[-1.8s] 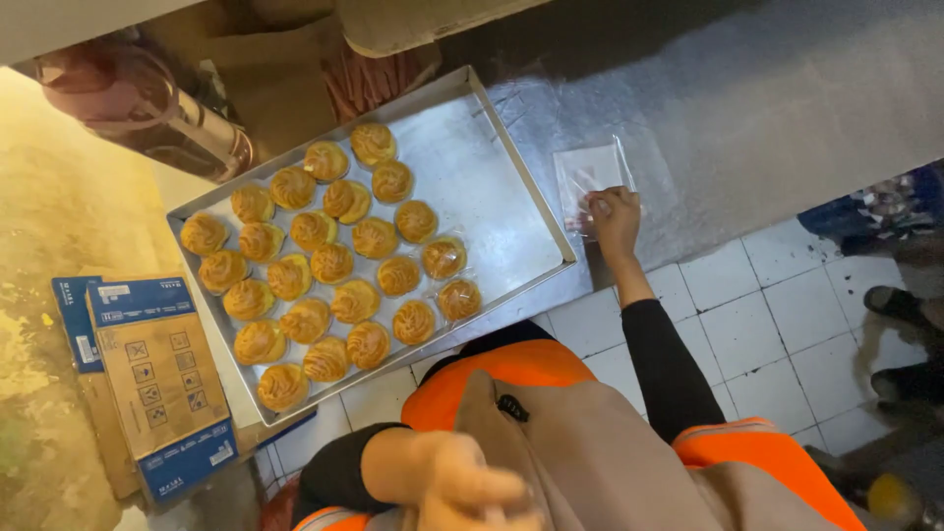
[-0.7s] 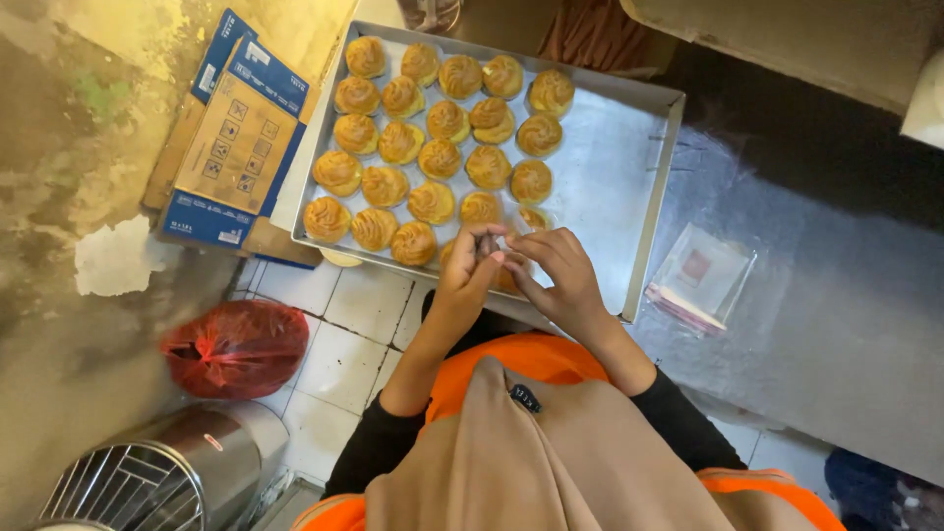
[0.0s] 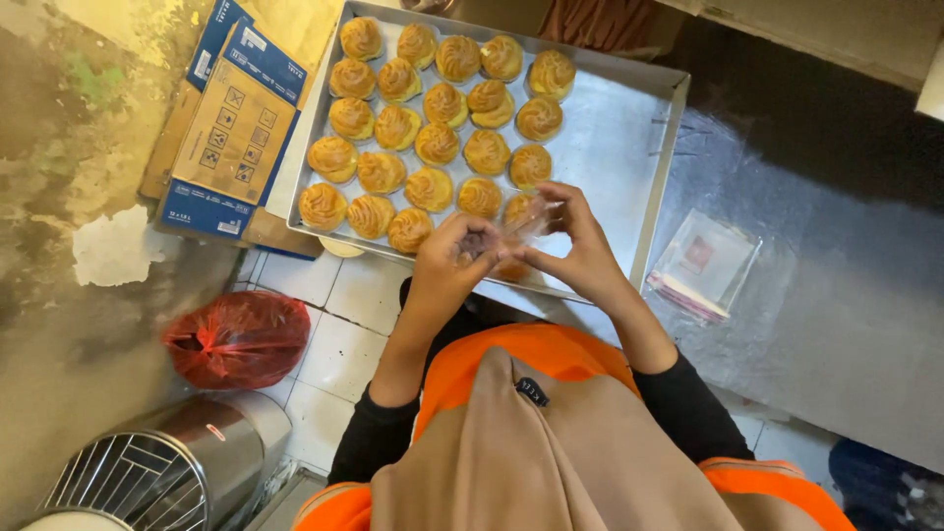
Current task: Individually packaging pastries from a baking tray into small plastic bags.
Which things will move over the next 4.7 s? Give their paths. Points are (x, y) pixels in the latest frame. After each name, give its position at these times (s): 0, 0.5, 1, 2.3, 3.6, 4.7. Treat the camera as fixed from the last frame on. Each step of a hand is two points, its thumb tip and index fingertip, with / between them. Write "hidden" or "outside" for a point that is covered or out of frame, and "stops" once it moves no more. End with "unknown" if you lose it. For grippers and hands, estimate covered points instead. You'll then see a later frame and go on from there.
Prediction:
golden swirled cream puff: (529, 165) (529, 165) (529, 165) (520, 155) (482, 180) (589, 235)
small clear plastic bag: (512, 229) (503, 230) (508, 220) (433, 216) (499, 184) (615, 235)
left hand: (513, 251)/(498, 235) (498, 232)/(492, 235) (497, 222)/(488, 225) (383, 199)/(401, 170) (484, 186)/(501, 158) (616, 247)/(611, 245)
right hand: (517, 251)/(533, 188) (499, 258)/(502, 230) (503, 273)/(505, 247) (508, 166)/(541, 153) (540, 245)/(534, 201) (613, 232)/(617, 227)

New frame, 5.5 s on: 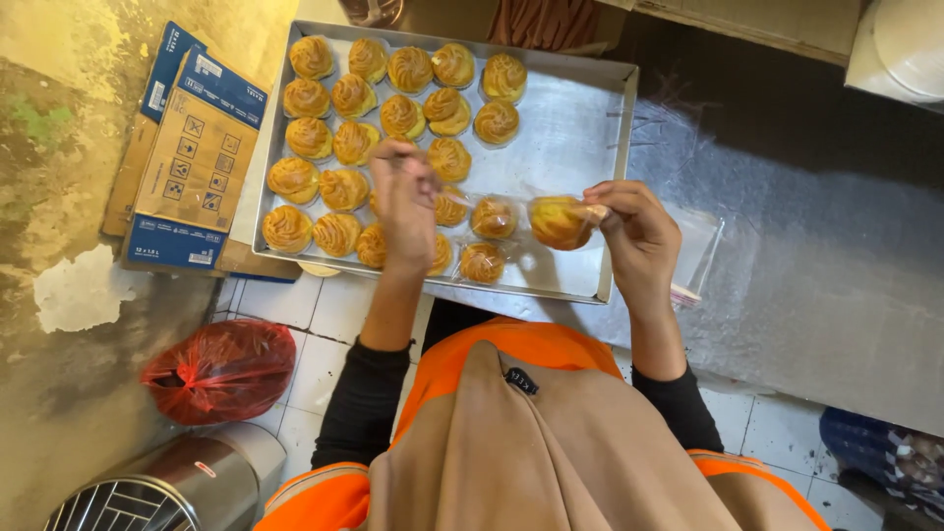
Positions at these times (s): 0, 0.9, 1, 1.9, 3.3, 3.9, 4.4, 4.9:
golden swirled cream puff: (558, 223) (526, 223) (514, 224) (521, 165) (504, 172) stops
small clear plastic bag: (562, 221) (527, 220) (514, 222) (523, 166) (506, 173) stops
left hand: (412, 155)/(406, 148) (506, 196)/(490, 202) (498, 198)/(479, 207) (453, 226)/(470, 221) (443, 207)/(453, 188) (452, 195)/(461, 183) (517, 206)/(528, 197) (649, 281)/(636, 208)
right hand: (597, 205)/(591, 203) (558, 223)/(553, 204) (534, 239)/(537, 214) (550, 145)/(543, 148) (700, 143)/(717, 135) (654, 262)/(660, 266) (672, 261)/(671, 261) (697, 219)/(699, 222)

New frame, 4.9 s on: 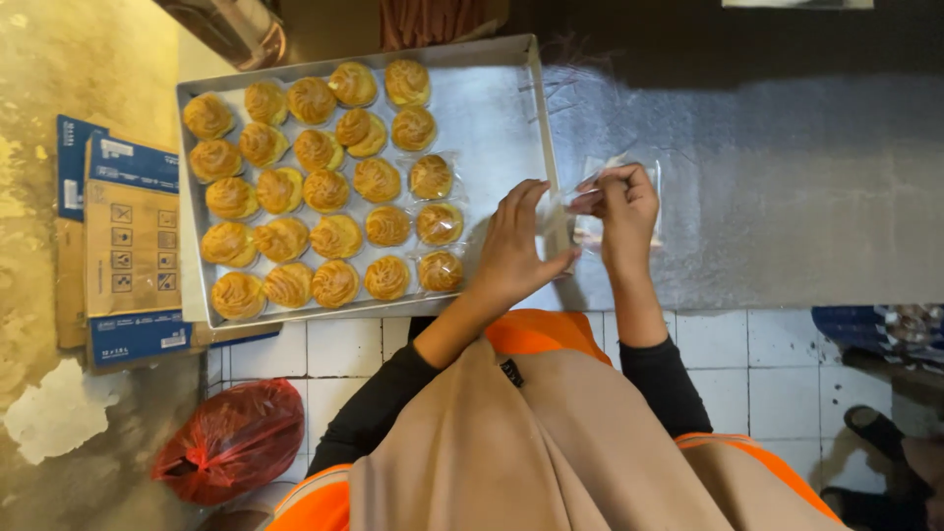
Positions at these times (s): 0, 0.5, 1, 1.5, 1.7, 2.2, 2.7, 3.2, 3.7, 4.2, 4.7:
golden swirled cream puff: (388, 277) (388, 277) (388, 277) (388, 277) (388, 277) (383, 275) (379, 273) (382, 263) (403, 248) (394, 234) (396, 228)
small clear plastic bag: (593, 196) (486, 217) (459, 225) (466, 211) (469, 224) (377, 268) (267, 312) (285, 301) (325, 263) (357, 253) (368, 243)
left hand: (576, 251)/(542, 184) (489, 212)/(487, 198) (456, 217)/(463, 206) (456, 210)/(456, 199) (474, 226)/(475, 203) (352, 270)/(322, 221) (216, 328)/(213, 295) (234, 323)/(229, 291) (293, 275)/(269, 230) (353, 261)/(322, 221) (348, 250)/(381, 223)
right hand: (607, 177)/(610, 179) (499, 235)/(493, 225) (476, 227)/(469, 218) (473, 243)/(467, 223) (481, 260)/(476, 241) (411, 296)/(384, 251) (354, 284)/(342, 267) (369, 301)/(357, 264) (402, 260)/(391, 242) (418, 248)/(412, 237) (407, 273)/(404, 261)

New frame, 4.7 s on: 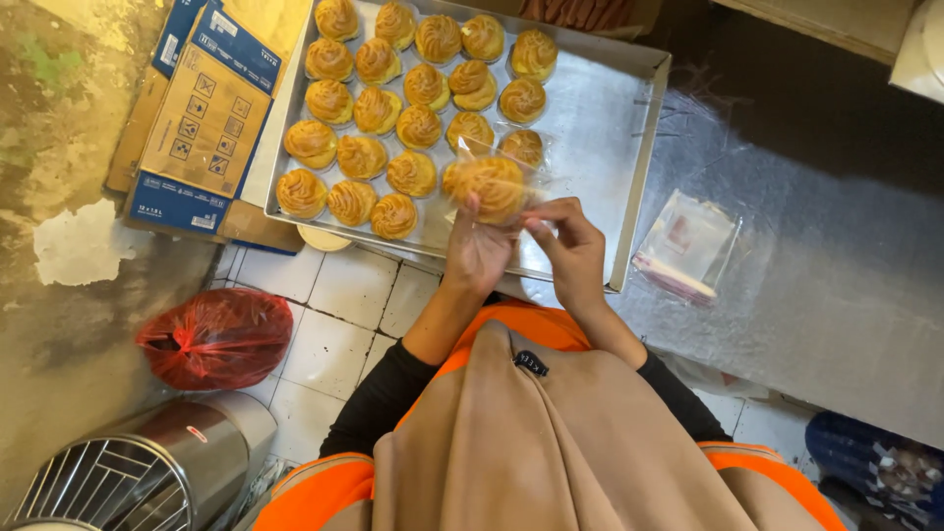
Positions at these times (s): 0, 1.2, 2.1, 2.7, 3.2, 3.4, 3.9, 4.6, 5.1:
golden swirled cream puff: (488, 189) (558, 256) (558, 212) (555, 225) (526, 215) (532, 219) (589, 230) (577, 248) (565, 240)
small clear plastic bag: (490, 186) (560, 248) (562, 210) (555, 220) (529, 215) (533, 218) (588, 229) (579, 242) (565, 237)
left hand: (457, 188)/(494, 175) (566, 247)/(567, 236) (455, 168)/(440, 143) (516, 184)/(522, 192) (498, 181)/(506, 176) (497, 186)/(497, 168) (542, 246)/(533, 198) (539, 236)/(524, 225) (496, 201)/(494, 181)
right hand: (523, 227)/(522, 214) (561, 228)/(567, 228) (594, 208)/(602, 204) (604, 189)/(620, 197) (574, 206)/(570, 200) (581, 206)/(579, 204) (647, 192)/(645, 193) (639, 197)/(635, 196) (618, 205)/(613, 205)

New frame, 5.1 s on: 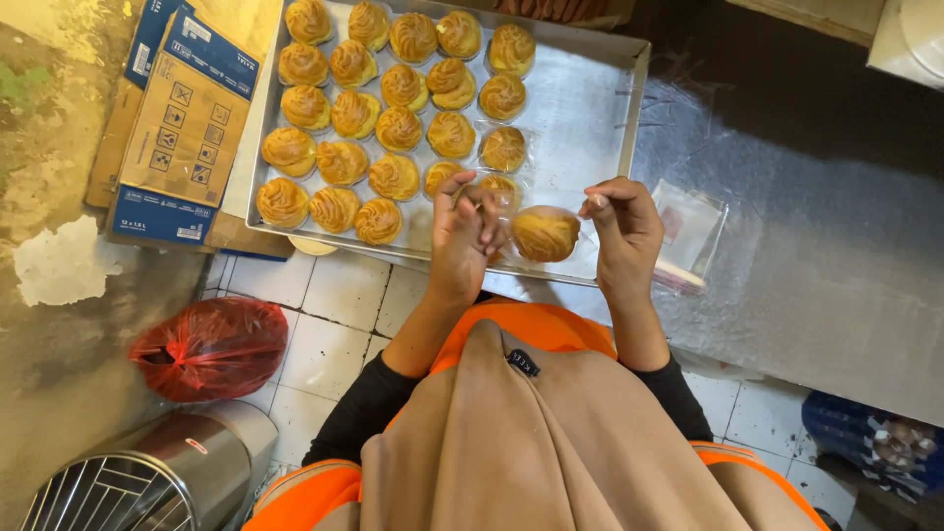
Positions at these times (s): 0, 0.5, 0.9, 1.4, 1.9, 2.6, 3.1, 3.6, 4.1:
golden swirled cream puff: (544, 233) (540, 226) (536, 220) (487, 227) (441, 231) (434, 225) stops
small clear plastic bag: (544, 230) (542, 223) (537, 218) (489, 226) (441, 231) (434, 225) stops
left hand: (471, 197)/(470, 176) (513, 210)/(506, 205) (509, 200)/(500, 205) (461, 210)/(449, 214) (359, 215)/(355, 223) (404, 210)/(422, 185) (483, 203)/(493, 180) (485, 190)/(503, 177) (496, 215)/(512, 205)
right hand: (595, 195)/(591, 195) (587, 198)/(583, 193) (590, 192)/(600, 194) (515, 238)/(509, 211) (467, 218)/(462, 209) (450, 226)/(445, 203) (520, 234)/(514, 218) (639, 128)/(634, 119) (746, 139)/(752, 112)

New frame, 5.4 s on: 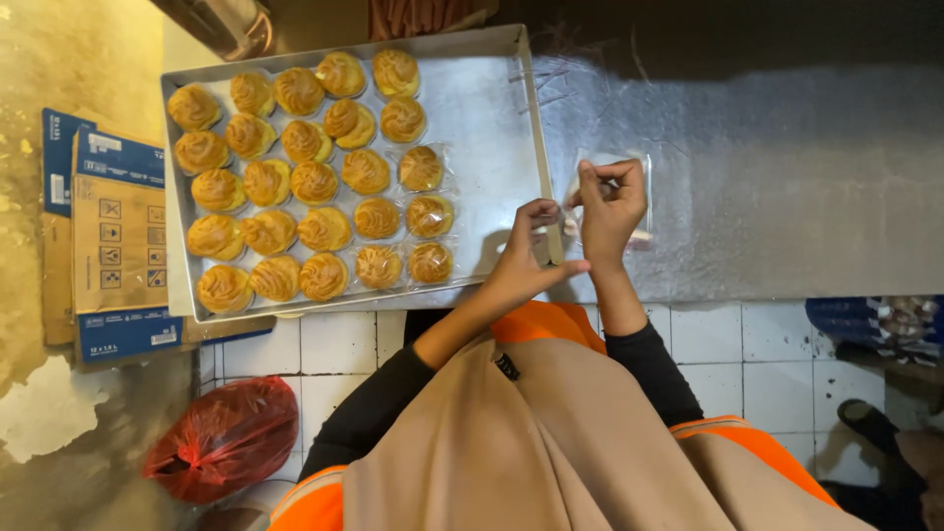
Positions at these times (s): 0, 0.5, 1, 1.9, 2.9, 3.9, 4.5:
golden swirled cream puff: (376, 218) (376, 218) (376, 218) (376, 218) (368, 242) (416, 199) (513, 197)
small clear plastic bag: (590, 199) (501, 202) (488, 220) (287, 267) (315, 249) (414, 190) (514, 194)
left hand: (587, 270)/(550, 201) (489, 211)/(483, 194) (471, 228)/(477, 213) (234, 273)/(234, 247) (247, 265)/(236, 233) (372, 181)/(382, 160) (453, 192)/(497, 176)
right hand: (588, 166)/(601, 173) (524, 210)/(535, 209) (488, 256)/(486, 239) (341, 261)/(338, 248) (366, 253)/(374, 215) (457, 219)/(462, 199) (526, 218)/(532, 220)

